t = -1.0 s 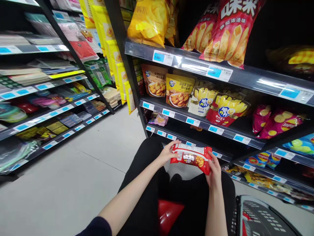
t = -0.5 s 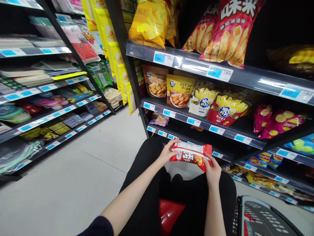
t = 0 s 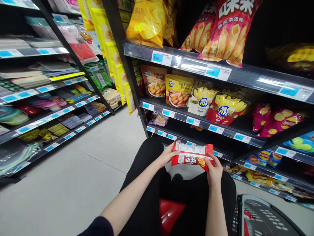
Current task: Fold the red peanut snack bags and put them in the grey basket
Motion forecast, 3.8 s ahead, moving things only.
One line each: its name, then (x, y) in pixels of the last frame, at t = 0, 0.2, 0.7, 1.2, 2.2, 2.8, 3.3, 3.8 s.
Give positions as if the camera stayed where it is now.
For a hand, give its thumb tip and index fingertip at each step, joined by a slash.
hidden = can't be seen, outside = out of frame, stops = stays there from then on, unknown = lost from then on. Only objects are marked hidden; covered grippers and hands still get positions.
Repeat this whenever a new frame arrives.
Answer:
red peanut snack bag: (192, 156) (193, 155) (186, 155) (185, 155) (179, 158) (190, 157) (203, 171) (199, 207)
left hand: (181, 152)/(181, 140) (179, 147)/(182, 143) (170, 139)/(172, 144) (169, 139)/(170, 144) (175, 143)/(173, 150) (176, 144)/(175, 149) (196, 191)/(198, 189) (197, 193)/(203, 192)
right hand: (205, 158)/(208, 152) (206, 157)/(208, 153) (199, 158)/(205, 152) (201, 155)/(202, 157) (192, 155)/(191, 158) (214, 153)/(212, 155) (219, 143)/(218, 148) (276, 233)/(257, 234)

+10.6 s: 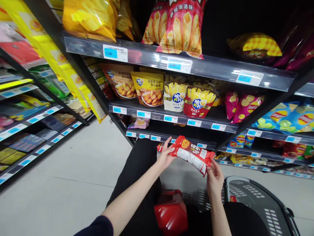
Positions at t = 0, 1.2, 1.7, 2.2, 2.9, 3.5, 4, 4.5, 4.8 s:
red peanut snack bag: (189, 155) (191, 163) (147, 183) (132, 193) (134, 193) (136, 193) (144, 188) (190, 161) (185, 160)
left hand: (176, 151)/(175, 140) (181, 158)/(186, 153) (134, 180)/(136, 179) (118, 189)/(119, 194) (137, 187)/(138, 189) (128, 186)/(125, 174) (121, 184)/(128, 185) (171, 153)/(172, 154) (165, 149)/(172, 147)
right hand: (207, 166)/(210, 159) (211, 167)/(210, 169) (172, 175)/(171, 178) unknown

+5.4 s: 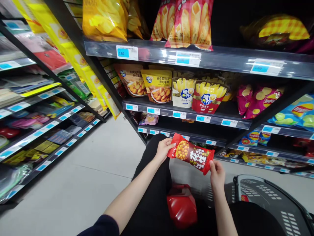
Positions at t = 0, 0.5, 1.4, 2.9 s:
red peanut snack bag: (191, 154) (194, 154) (193, 154) (188, 168)
left hand: (177, 144)/(175, 142) (177, 144)/(176, 142) (178, 146)/(180, 142) (184, 163)/(197, 167)
right hand: (211, 161)/(209, 163) (213, 162)/(212, 162) (210, 163)/(214, 159) (208, 161)/(207, 154)

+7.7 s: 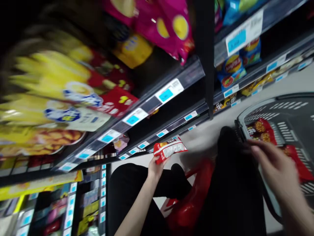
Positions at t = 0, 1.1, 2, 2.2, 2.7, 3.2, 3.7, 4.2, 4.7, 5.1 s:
red peanut snack bag: (169, 149) (143, 202) (154, 186) (154, 186) (158, 181) (158, 185) (160, 181) (161, 180) (156, 183) (139, 200)
left hand: (160, 156)/(159, 151) (131, 208)/(134, 190) (128, 200)/(131, 188) (131, 199)/(133, 188) (136, 192)/(137, 186) (137, 188)/(137, 185) (139, 188)/(141, 194) (139, 185)/(143, 189) (141, 183)/(150, 181) (138, 200)/(147, 190)

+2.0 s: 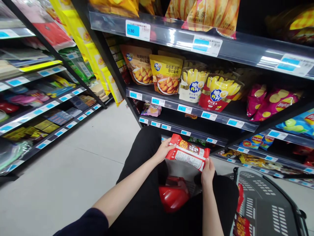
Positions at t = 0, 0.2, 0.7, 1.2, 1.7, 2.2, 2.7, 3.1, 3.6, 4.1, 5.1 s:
red peanut snack bag: (188, 153) (189, 153) (187, 153) (187, 155) (191, 154) (189, 154) (188, 153) (178, 152) (181, 166) (190, 156) (188, 156)
left hand: (177, 145)/(177, 142) (178, 147)/(178, 143) (178, 146)/(177, 144) (175, 145)/(175, 144) (177, 146)/(172, 151) (174, 145)/(172, 149) (178, 145)/(178, 149) (180, 151)/(183, 152) (179, 163)/(185, 161) (176, 142)/(183, 145) (175, 141)/(173, 148)
right hand: (208, 158)/(203, 160) (206, 159)/(204, 161) (205, 158)/(201, 160) (205, 160)/(203, 160) (207, 160)/(209, 166) (206, 160)/(207, 166) (199, 162)/(200, 168) (170, 173)/(170, 174) (204, 161)/(198, 155) (204, 160)/(205, 163) (205, 159)/(202, 156)

